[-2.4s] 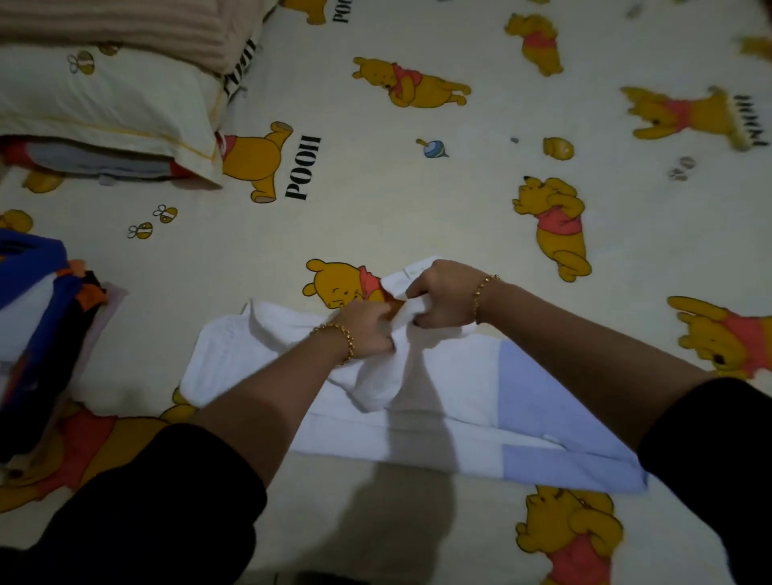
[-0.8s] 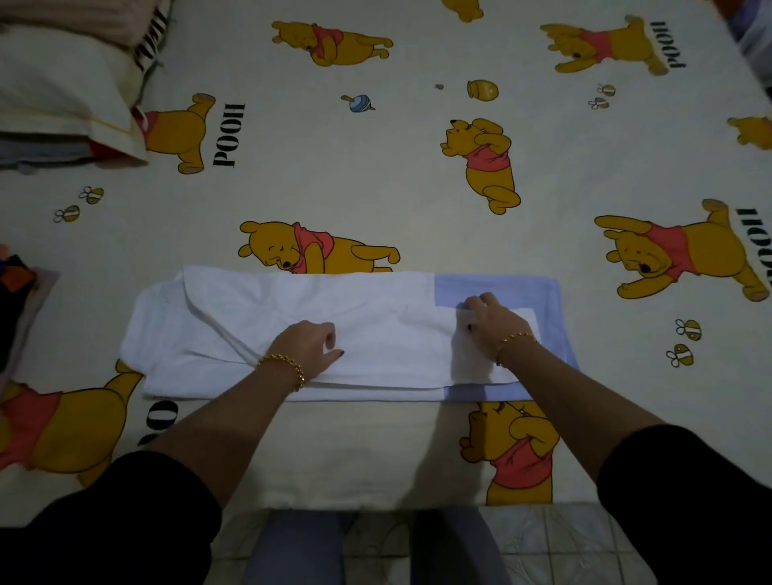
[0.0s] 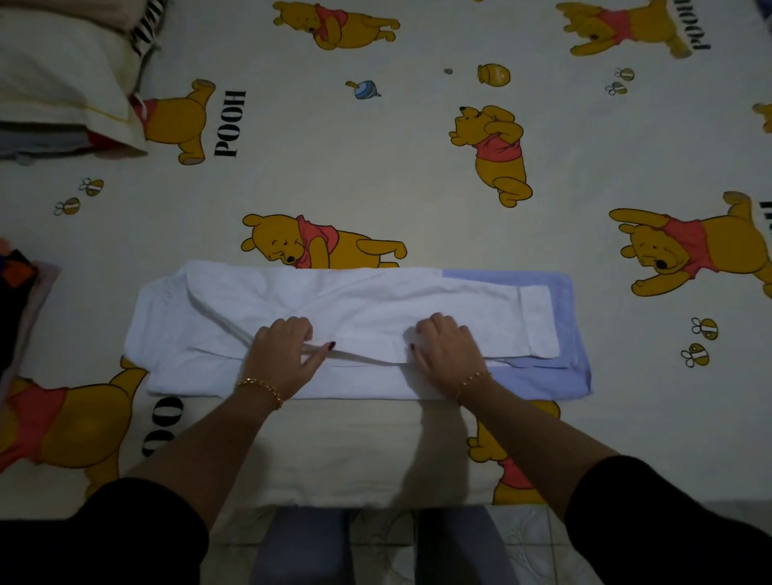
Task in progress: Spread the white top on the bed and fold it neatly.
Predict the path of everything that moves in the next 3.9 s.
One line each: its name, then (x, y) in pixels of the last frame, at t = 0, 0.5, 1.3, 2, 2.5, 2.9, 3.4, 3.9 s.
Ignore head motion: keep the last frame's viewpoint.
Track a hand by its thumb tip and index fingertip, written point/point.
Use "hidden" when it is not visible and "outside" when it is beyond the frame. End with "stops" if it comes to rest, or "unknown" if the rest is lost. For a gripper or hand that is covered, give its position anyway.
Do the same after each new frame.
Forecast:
white button-up shirt with lavender hem: (359, 332) (349, 335) (356, 333) (367, 335) (376, 338) (361, 339) (326, 336) (292, 330)
left hand: (329, 343)/(306, 345) (238, 354)/(248, 362) (332, 341)/(335, 308) (441, 339)/(444, 324) (463, 309)/(469, 334) (444, 355)/(428, 349) (430, 302)/(420, 308) (267, 331)/(270, 328)
right hand: (417, 346)/(425, 339) (379, 373)/(366, 356) (420, 333)/(446, 301) (534, 326)/(554, 331) (501, 329)/(492, 336) (524, 321)/(536, 333) (486, 302)/(449, 319) (356, 313)/(385, 321)

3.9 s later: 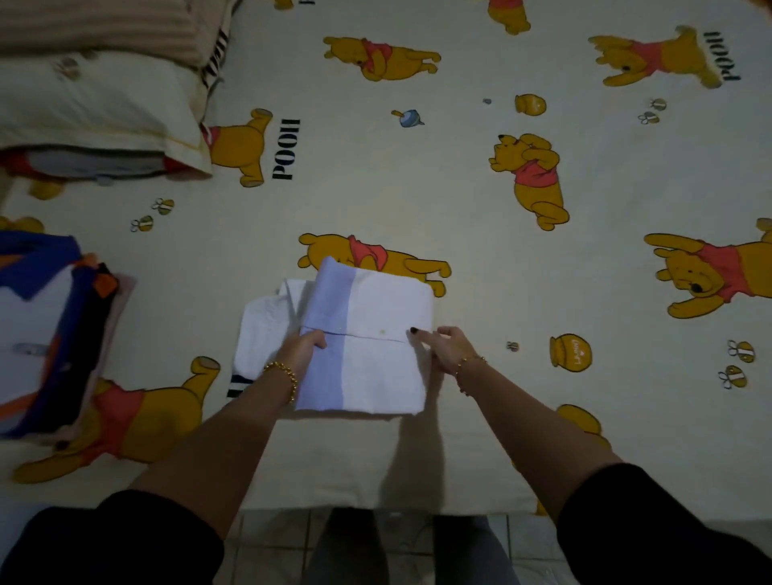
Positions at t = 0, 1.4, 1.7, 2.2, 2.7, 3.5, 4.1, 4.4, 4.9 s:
white button-up shirt with lavender hem: (350, 341) (425, 291) (430, 288) (421, 309) (422, 319) (420, 321) (420, 316) stops
left hand: (330, 342)/(329, 339) (374, 326)/(364, 315) (370, 291)/(367, 299) (361, 348)/(360, 360) (409, 328)/(393, 300) (402, 225)/(399, 242) (371, 229)/(373, 243) (380, 237)/(384, 243) (374, 244)/(383, 243)
right hand: (409, 328)/(430, 335) (459, 337)/(459, 316) (482, 295)/(483, 303) (483, 346)/(490, 368) (442, 328)/(460, 296) (444, 225)/(448, 238) (464, 238)/(459, 246) (438, 226)/(440, 248) (464, 242)/(460, 243)

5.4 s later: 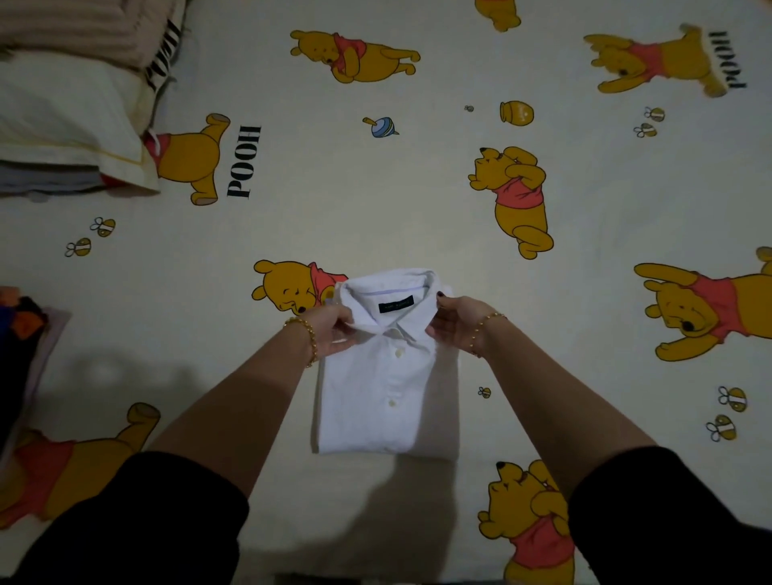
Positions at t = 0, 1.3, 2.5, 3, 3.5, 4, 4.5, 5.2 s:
white button-up shirt with lavender hem: (390, 367) (388, 361) (391, 372) (392, 362) (354, 409) (147, 534) outside outside
left hand: (351, 323)/(355, 313) (328, 290)/(327, 307) (364, 393)/(347, 357) (356, 338)/(331, 311) (290, 367)/(288, 358) outside/(45, 454) outside outside
right hand: (432, 300)/(427, 306) (454, 285)/(457, 297) (425, 399)/(448, 360) (426, 332)/(451, 305) (413, 391)/(414, 394) (257, 501)/(273, 531) outside outside

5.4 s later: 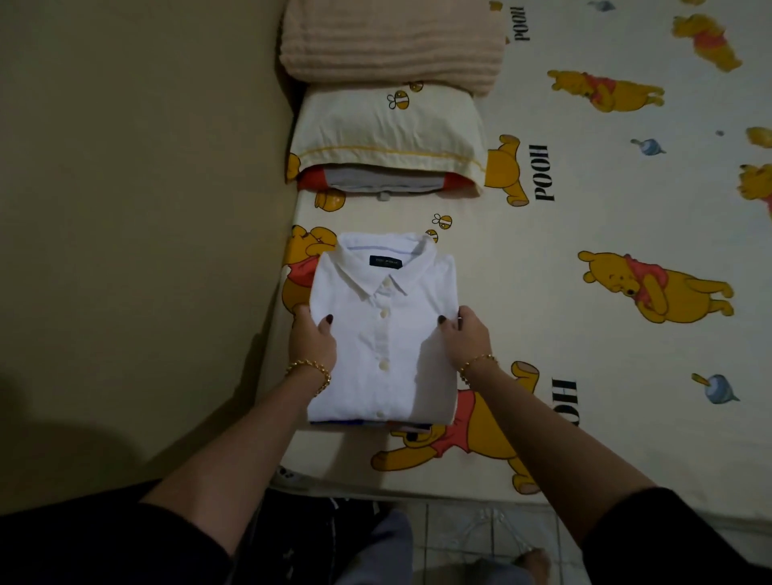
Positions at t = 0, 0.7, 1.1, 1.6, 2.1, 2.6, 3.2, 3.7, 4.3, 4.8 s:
white button-up shirt with lavender hem: (384, 332) (381, 334) (395, 342) (655, 351) outside outside outside outside outside outside
stack of folded clothes: (368, 425) (346, 420) (384, 440) (671, 557) outside outside outside outside outside outside
left hand: (325, 317)/(317, 312) (339, 301)/(334, 320) (355, 301)/(363, 312) (615, 297)/(592, 298) outside outside outside outside outside outside
right hand: (446, 319)/(449, 326) (427, 308)/(416, 336) (444, 311)/(423, 320) outside/(700, 316) outside outside outside outside outside outside

